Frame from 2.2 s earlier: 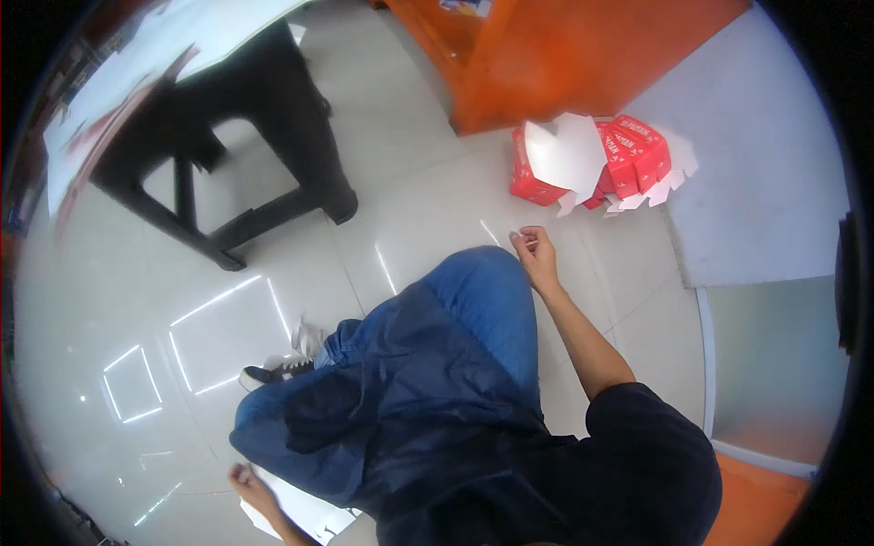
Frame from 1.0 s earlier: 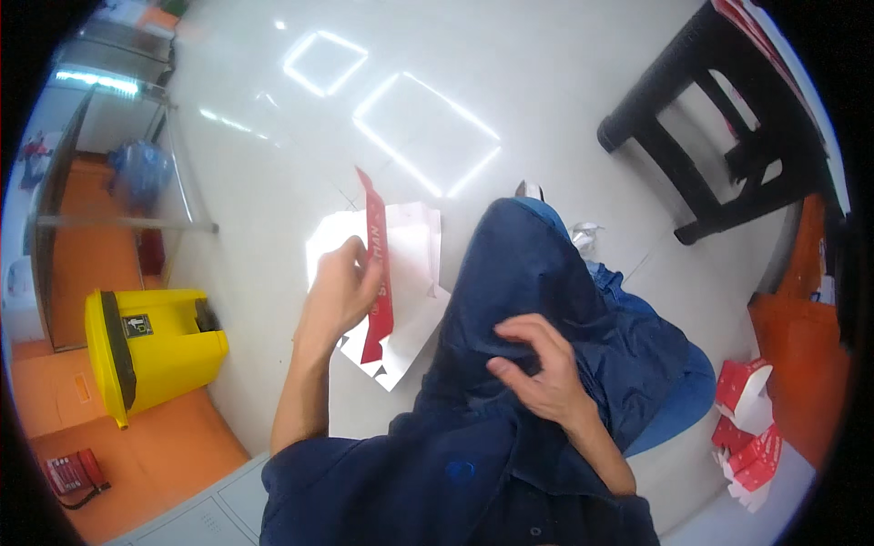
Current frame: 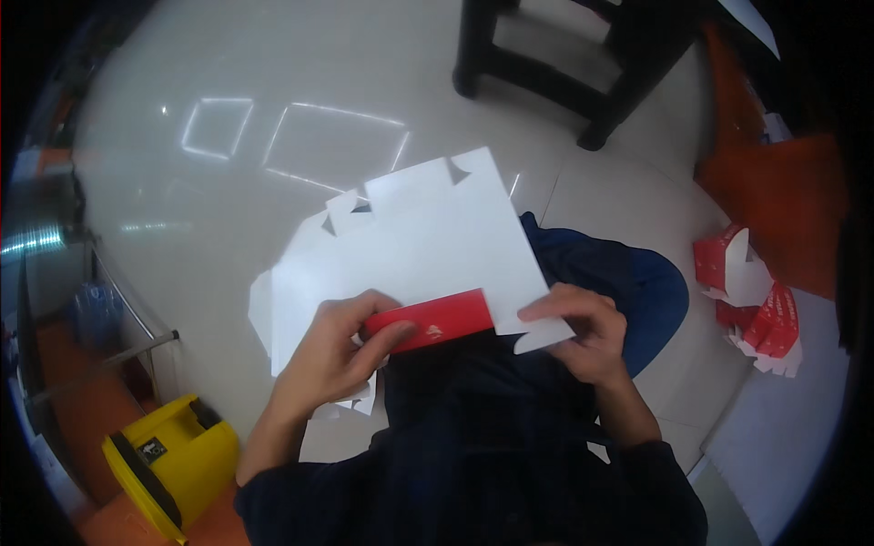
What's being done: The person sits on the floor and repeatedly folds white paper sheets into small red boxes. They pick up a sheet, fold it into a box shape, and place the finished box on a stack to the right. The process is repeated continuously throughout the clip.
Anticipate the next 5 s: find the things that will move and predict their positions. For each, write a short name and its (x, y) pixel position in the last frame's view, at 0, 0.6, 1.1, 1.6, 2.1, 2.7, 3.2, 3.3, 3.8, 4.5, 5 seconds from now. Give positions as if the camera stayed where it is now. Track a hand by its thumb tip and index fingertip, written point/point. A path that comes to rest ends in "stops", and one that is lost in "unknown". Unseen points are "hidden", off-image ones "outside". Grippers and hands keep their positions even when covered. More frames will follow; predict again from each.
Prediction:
red and white paper box sheet: (410, 259) (396, 265) (430, 246) (454, 249) (483, 263) (524, 248) (554, 275) (537, 250) (597, 292) (560, 306) (582, 299)
left hand: (406, 332)/(403, 328) (438, 341)/(442, 336) (329, 311)/(337, 294) (395, 280)/(388, 277) (421, 321)/(437, 308) (526, 313)/(574, 248) (516, 324)/(531, 256) (479, 320)/(481, 248) (510, 322)/(504, 214) (510, 351)/(511, 339) (516, 352)/(527, 337)
right hand: (533, 340)/(537, 314) (483, 349)/(474, 329) (507, 323)/(521, 308) (515, 309)/(524, 303) (521, 328)/(526, 320) (583, 291)/(591, 278) (645, 320)/(672, 242) (658, 298)/(687, 226) (586, 368)/(590, 353) (543, 350)/(540, 342) (543, 353)/(532, 316)

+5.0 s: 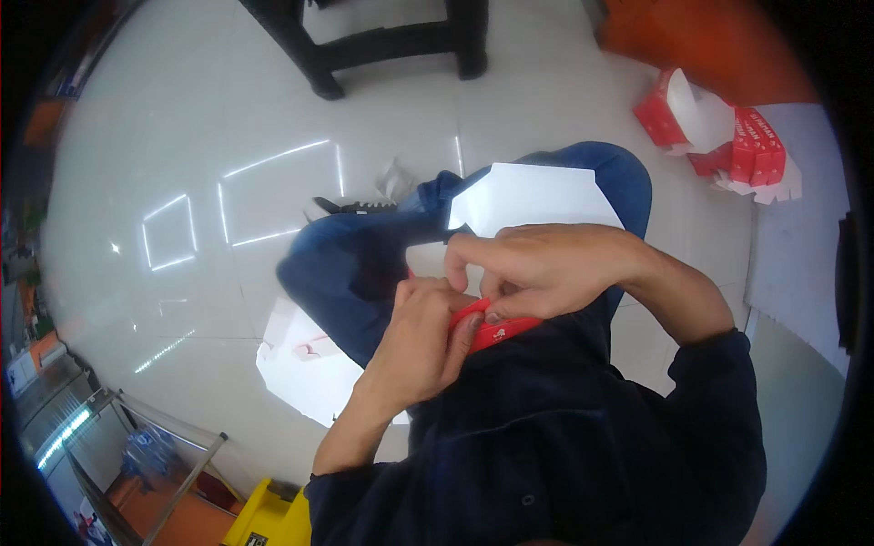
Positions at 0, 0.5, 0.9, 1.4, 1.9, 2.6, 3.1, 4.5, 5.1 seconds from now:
red and white paper box sheet: (498, 246) (470, 248) (480, 248) (512, 226) (660, 107) (685, 118) stops
red and white paper box sheet: (307, 362) (307, 362) (307, 362) (307, 362) (307, 362) (307, 362) (286, 402) (270, 342) (262, 361)
left hand: (474, 323)/(473, 305) (409, 291)/(399, 291) (412, 291)/(399, 298) (464, 288)/(440, 295) (576, 241)/(538, 128) (367, 364)/(331, 370) (370, 370)/(361, 373) (358, 319)/(357, 310) (377, 335)/(389, 320)
right hand: (495, 314)/(463, 285) (524, 280)/(521, 260) (545, 238)/(534, 226) (513, 279)/(526, 245) (624, 202)/(670, 172) (628, 149)/(634, 133) (614, 139)/(623, 127) (499, 323)/(477, 286) (452, 323)/(434, 315)

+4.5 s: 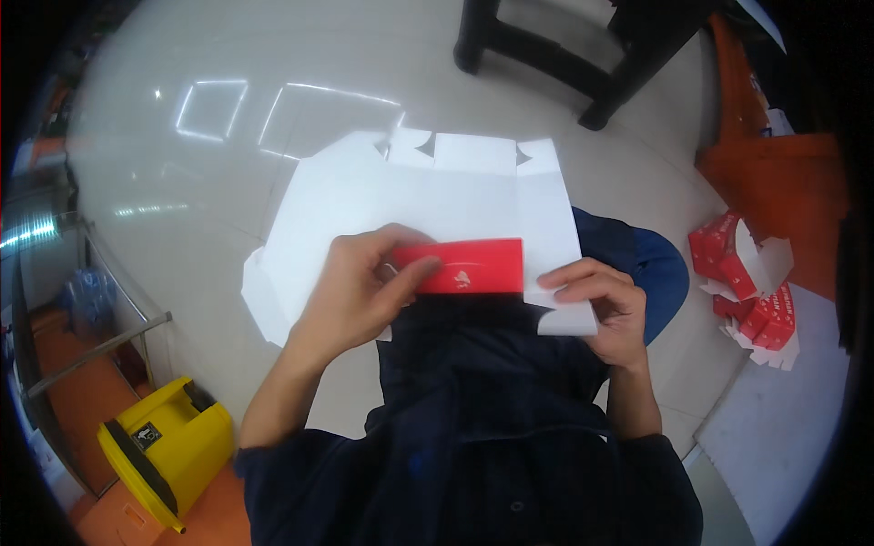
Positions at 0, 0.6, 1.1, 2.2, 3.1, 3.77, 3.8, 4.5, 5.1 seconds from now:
red and white paper box sheet: (430, 218) (439, 230) (480, 223) (617, 243) (700, 282) (667, 268) (666, 268) (664, 267) (647, 247)
left hand: (429, 262)/(428, 254) (450, 285)/(469, 277) (361, 252)/(373, 240) (490, 290)/(533, 240) (512, 323)/(533, 284) (520, 307)/(527, 291) (519, 306)/(527, 291) (528, 306)/(524, 304) (485, 256)/(475, 265)
right hand: (556, 330)/(557, 289) (515, 311)/(519, 293) (547, 294)/(555, 288) (537, 298)/(549, 287) (552, 347)/(554, 333) (552, 325)/(546, 305) (552, 325)/(546, 299) (559, 314)/(559, 280) (609, 274)/(604, 262)

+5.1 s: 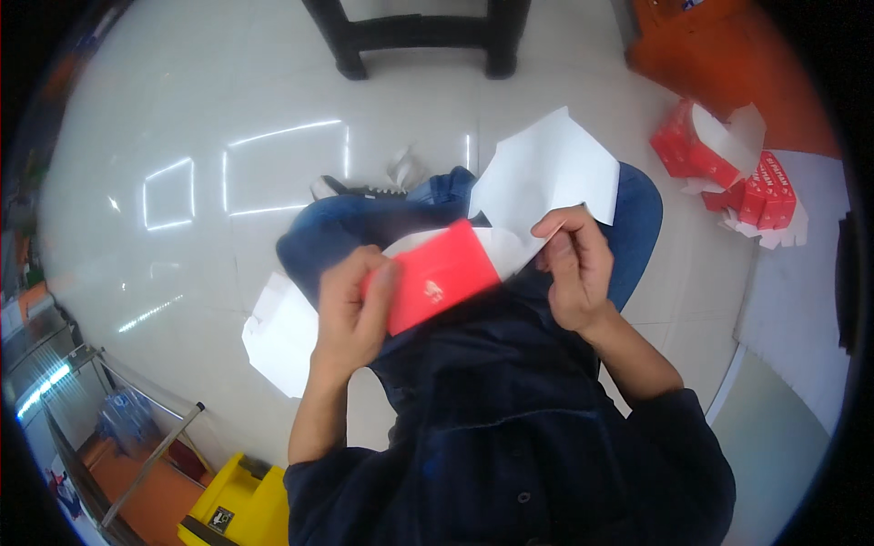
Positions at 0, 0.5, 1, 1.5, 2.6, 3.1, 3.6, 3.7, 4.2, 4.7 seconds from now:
red and white paper box sheet: (485, 239) (470, 243) (513, 160) (748, 148) (718, 148) stops
red and white paper box sheet: (281, 332) (281, 332) (281, 332) (281, 332) (294, 346) (291, 347) (295, 346) (295, 345) (257, 365) (314, 373)
left hand: (397, 274)/(393, 286) (436, 284)/(430, 294) (504, 275)/(492, 224) (336, 253)/(303, 206) (372, 341)/(337, 330) (351, 347)/(353, 349) (368, 338)/(351, 341) (369, 337)/(350, 339) (295, 376)/(294, 375) (447, 420)/(414, 358)
right hand: (535, 239)/(525, 228) (501, 267)/(508, 242) (532, 269)/(542, 206) (733, 176)/(753, 157) (619, 189)/(630, 163) (618, 190)/(628, 165) (618, 189)/(629, 165) (619, 189)/(631, 165) (610, 191)/(624, 168) (484, 345)/(474, 337)

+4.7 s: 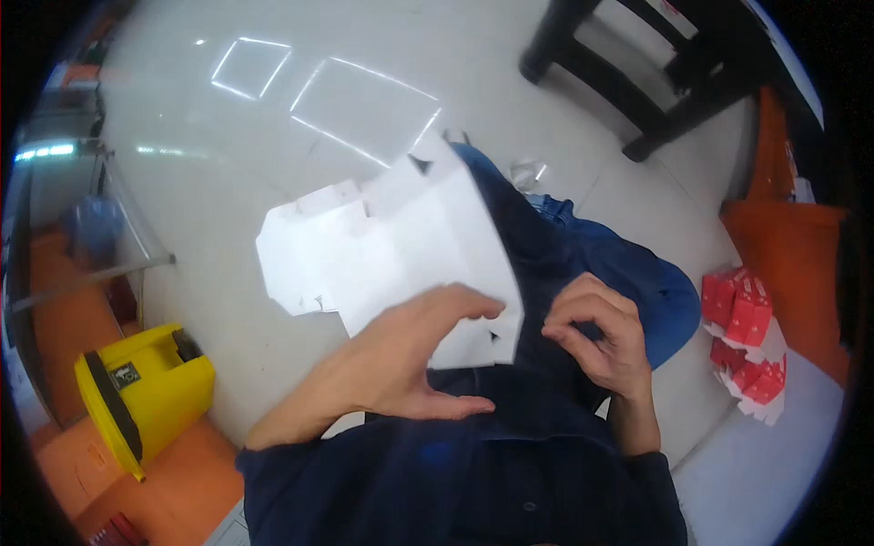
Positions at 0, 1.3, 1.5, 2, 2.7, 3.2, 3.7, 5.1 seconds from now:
red and white paper box sheet: (417, 259) (529, 221) (570, 228) (554, 215) (547, 230) (607, 237) (600, 232) (657, 240)
left hand: (480, 387)/(499, 310) (499, 264)/(523, 246) (522, 271)/(542, 258) (526, 288)/(533, 281) (533, 301)/(542, 299) (476, 236)/(492, 227) (520, 277)/(543, 266) (506, 264)/(519, 211)
right hand: (548, 337)/(550, 323) (585, 325)/(594, 312) (620, 309)/(636, 303) (593, 316)/(606, 309) (582, 311)/(593, 292) (616, 312)/(623, 289) (598, 310)/(605, 291) (688, 304)/(721, 247)

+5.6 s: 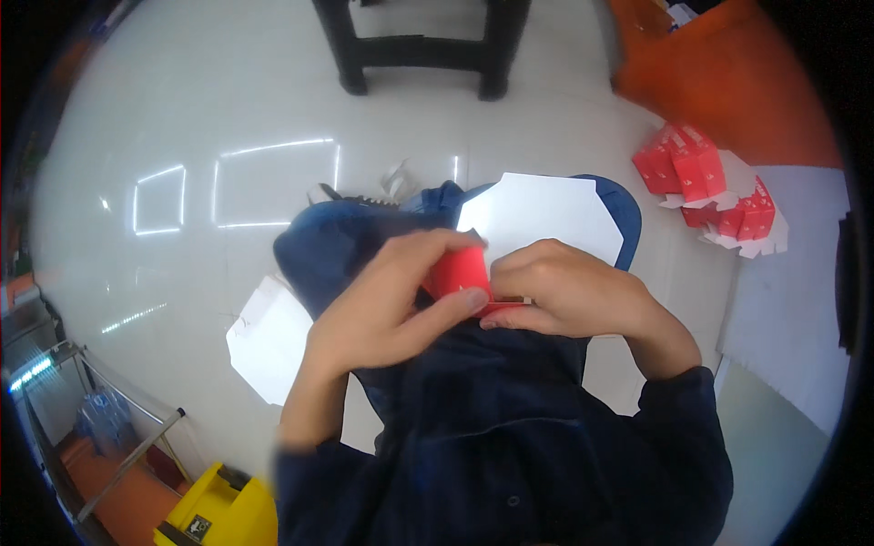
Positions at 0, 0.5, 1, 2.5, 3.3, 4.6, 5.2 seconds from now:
red and white paper box sheet: (498, 259) (487, 269) (484, 266) (462, 205) (738, 177) hidden hidden
left hand: (465, 300)/(469, 252) (419, 360)/(413, 355) (462, 295)/(461, 284) (438, 273)/(427, 276) (306, 245)/(276, 205) (332, 355)/(331, 356) (328, 326)/(305, 331)
right hand: (487, 327)/(499, 304) (513, 317)/(515, 309) (503, 305)/(497, 295) (468, 310)/(470, 238) (732, 192)/(748, 180) unknown

